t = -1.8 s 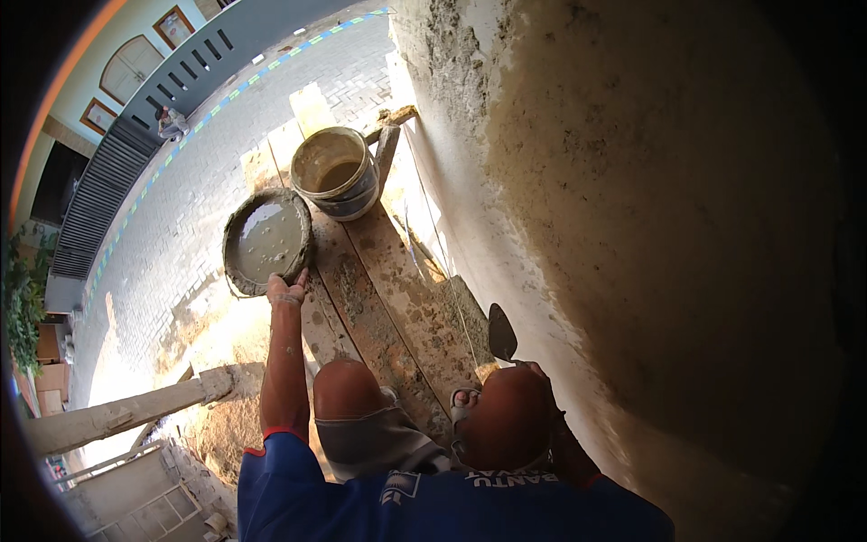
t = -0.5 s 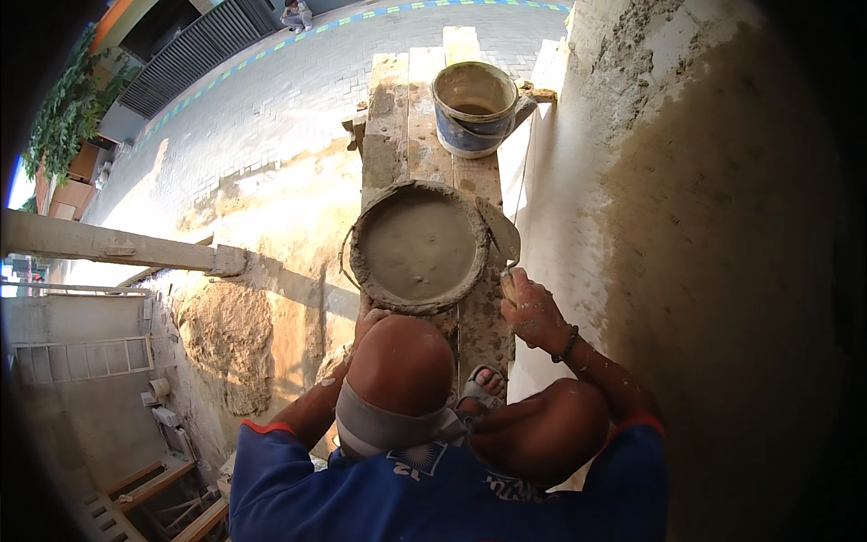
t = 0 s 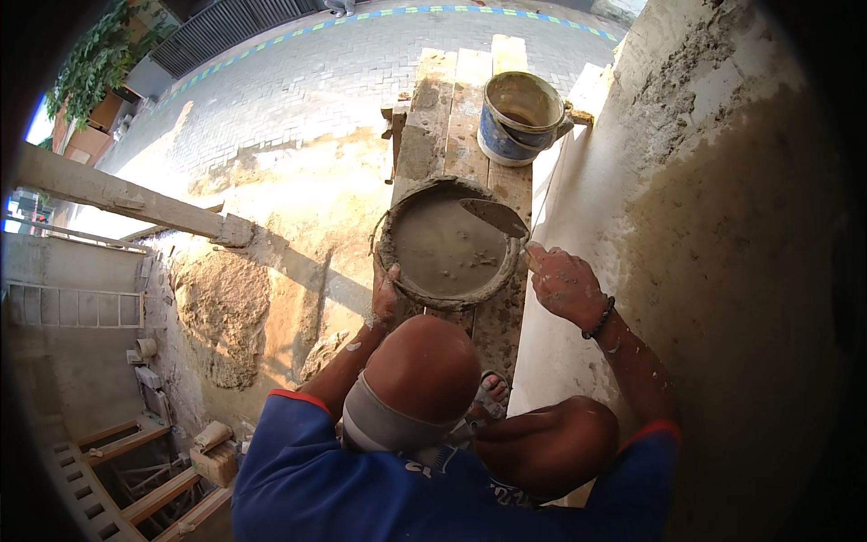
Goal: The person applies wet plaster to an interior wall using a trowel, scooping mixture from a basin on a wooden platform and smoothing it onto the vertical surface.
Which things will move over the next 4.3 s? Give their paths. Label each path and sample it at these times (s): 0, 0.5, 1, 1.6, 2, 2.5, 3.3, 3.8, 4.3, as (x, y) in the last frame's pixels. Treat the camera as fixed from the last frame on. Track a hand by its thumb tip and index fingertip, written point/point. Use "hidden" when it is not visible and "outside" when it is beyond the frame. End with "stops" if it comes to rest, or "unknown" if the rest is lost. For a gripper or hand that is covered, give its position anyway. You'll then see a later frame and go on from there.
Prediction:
wooden-handled trowel: (504, 221) (476, 233) (464, 248) (464, 226) (450, 232) (470, 251) (461, 223) (467, 274) (467, 274)
left hand: (398, 265)/(383, 244) (411, 269)/(380, 239) (414, 263)/(409, 235) (388, 264)/(389, 255) (403, 260)/(398, 238) (426, 260)/(404, 233) (417, 299)/(401, 265) (391, 250)/(387, 225) (395, 254)/(391, 232)
right hand: (537, 279)/(531, 252) (510, 272)/(510, 267) (493, 288)/(493, 284) (490, 262)/(492, 258) (477, 266)/(480, 265) (486, 276)/(488, 272) (489, 270)/(485, 265) (549, 117)/(559, 129) (544, 143)/(549, 137)

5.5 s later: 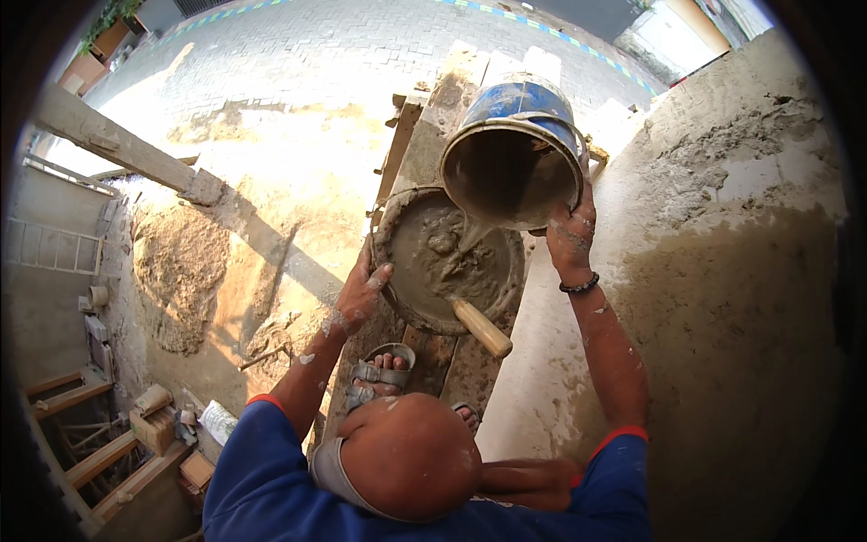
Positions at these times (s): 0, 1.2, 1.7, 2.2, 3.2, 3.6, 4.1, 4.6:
blue and white bucket: (515, 156) (514, 102) stops
wooden-handled trowel: (463, 309) (461, 307) (511, 208) (504, 289) (476, 256) (467, 261) (506, 219) (485, 300)
left hand: (391, 269)/(379, 235) (410, 309)/(394, 292) (415, 297)/(401, 287) (413, 299)/(390, 292) (409, 300)/(392, 291) (410, 298)/(386, 288) (411, 296)/(387, 287) (420, 301)/(388, 299)
right hand: (552, 194)/(580, 158) (473, 342)/(490, 328) (559, 251)/(557, 240) (512, 306)/(517, 304) (515, 310)/(507, 280) (493, 320)/(489, 302) (537, 269)/(533, 259) (496, 316)/(499, 308)

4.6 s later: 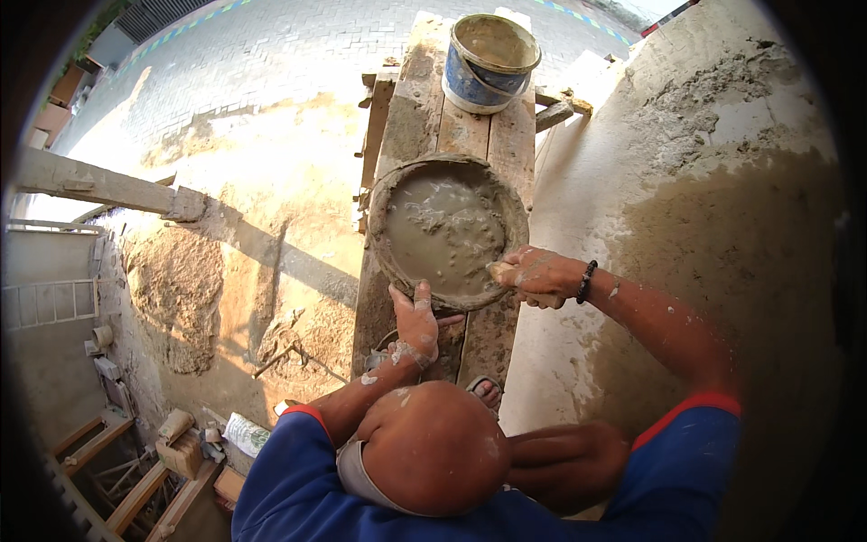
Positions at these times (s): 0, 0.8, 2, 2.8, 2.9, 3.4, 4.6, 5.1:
mortar-coated mixing bucket: (448, 233) (452, 227) (432, 223) (466, 201) (482, 205) (452, 233) (478, 196) (478, 198)
wooden-handled trowel: (496, 270) (495, 223) (462, 220) (485, 248) (488, 252) (502, 270) hidden hidden
left hand: (428, 279)/(395, 280) (420, 282)/(396, 278) (399, 268)/(380, 272) (441, 254)/(412, 256) (446, 255)/(417, 256) (421, 284)/(397, 278) (481, 229)/(450, 233) (502, 219)/(467, 219)
right hand: (510, 285)/(511, 276) (521, 283)/(514, 252) (473, 273)/(476, 269) (468, 251)/(476, 242) (473, 260)/(479, 248) (513, 293)/(512, 277) (469, 255)/(476, 251) (479, 224)/(482, 222)

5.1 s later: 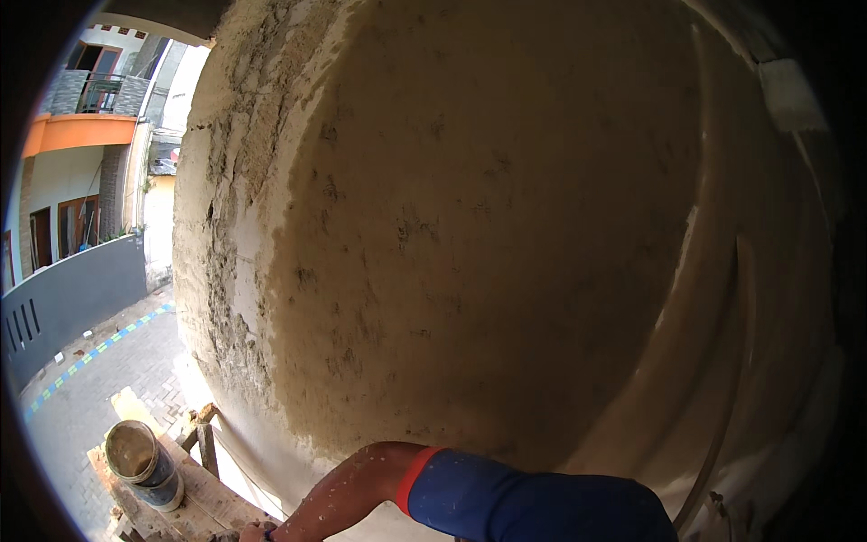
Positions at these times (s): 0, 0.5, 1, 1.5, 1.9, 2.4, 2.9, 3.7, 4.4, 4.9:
wooden-handled trowel: hidden hidden outside outside outside outside outside outside (230, 539) outside

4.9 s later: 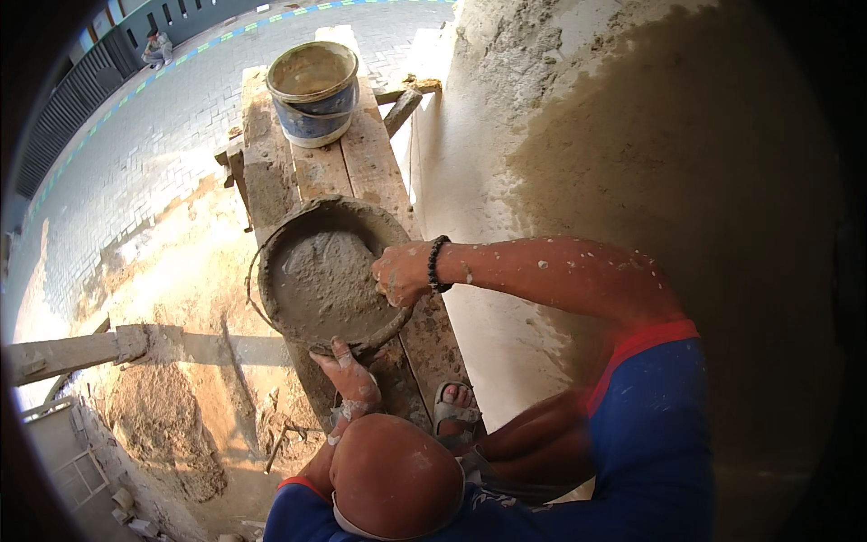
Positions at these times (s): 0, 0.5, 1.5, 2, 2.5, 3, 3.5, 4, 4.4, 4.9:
wooden-handled trowel: (375, 274) (369, 293) (342, 214) (290, 284) (319, 259) (346, 235) (376, 301) (366, 258) (344, 259) (451, 247)
left hand: (331, 339)/(314, 335) (339, 337)/(326, 331) (351, 336)/(326, 330) (350, 336)/(322, 325) (350, 337)/(322, 332) (353, 336)/(323, 337) (367, 337)/(333, 343) (349, 340)/(326, 332) (341, 338)/(321, 325) (345, 342)/(337, 333)
right hand: (395, 296)/(398, 286) (402, 308)/(391, 298) (415, 233)/(403, 224) (329, 280)/(329, 276) (391, 237)/(375, 228) (386, 242)/(387, 237) (396, 308)/(396, 303) (416, 287)/(397, 270) (430, 275)/(409, 259) (495, 294)/(486, 277)

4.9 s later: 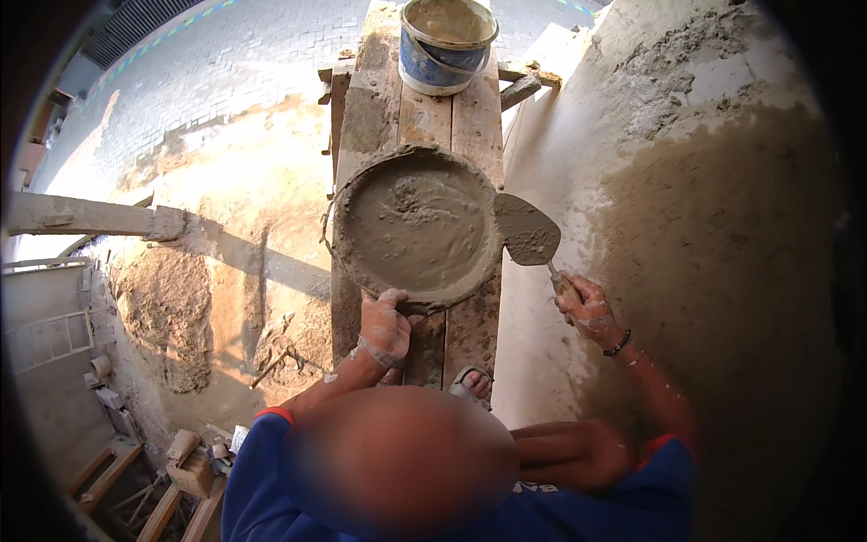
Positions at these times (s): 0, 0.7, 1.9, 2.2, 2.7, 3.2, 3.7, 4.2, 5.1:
wooden-handled trowel: (531, 237) (458, 169) (472, 244) (448, 175) (467, 222) (459, 260) (442, 174) (461, 228) (453, 238)
left hand: (396, 291)/(390, 278) (406, 292)/(385, 274) (419, 299)/(404, 284) (417, 297)/(416, 286) (421, 299)/(424, 291) (424, 299)/(425, 289) (364, 280)/(339, 257) (372, 270)/(341, 245) (365, 268)/(344, 248)
right hand: (557, 298)/(552, 279) (504, 216)/(497, 202) (488, 274)/(479, 247) (523, 223)/(508, 202) (482, 237)/(485, 229) (474, 277)/(466, 248) (504, 206)/(490, 190) (484, 250)/(485, 245) (503, 273)/(492, 244)

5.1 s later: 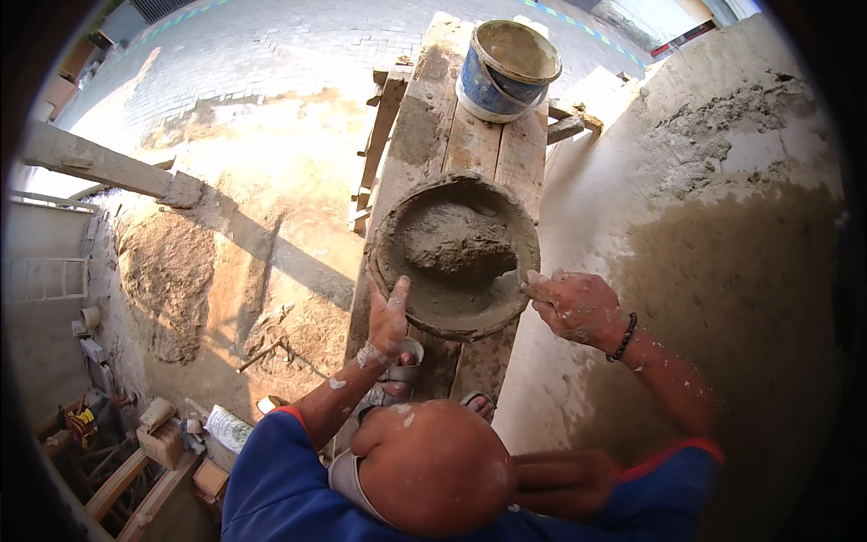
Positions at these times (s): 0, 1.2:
wooden-handled trowel: (496, 266) (490, 202)
right hand: (538, 307)/(531, 279) (552, 250)/(542, 226)

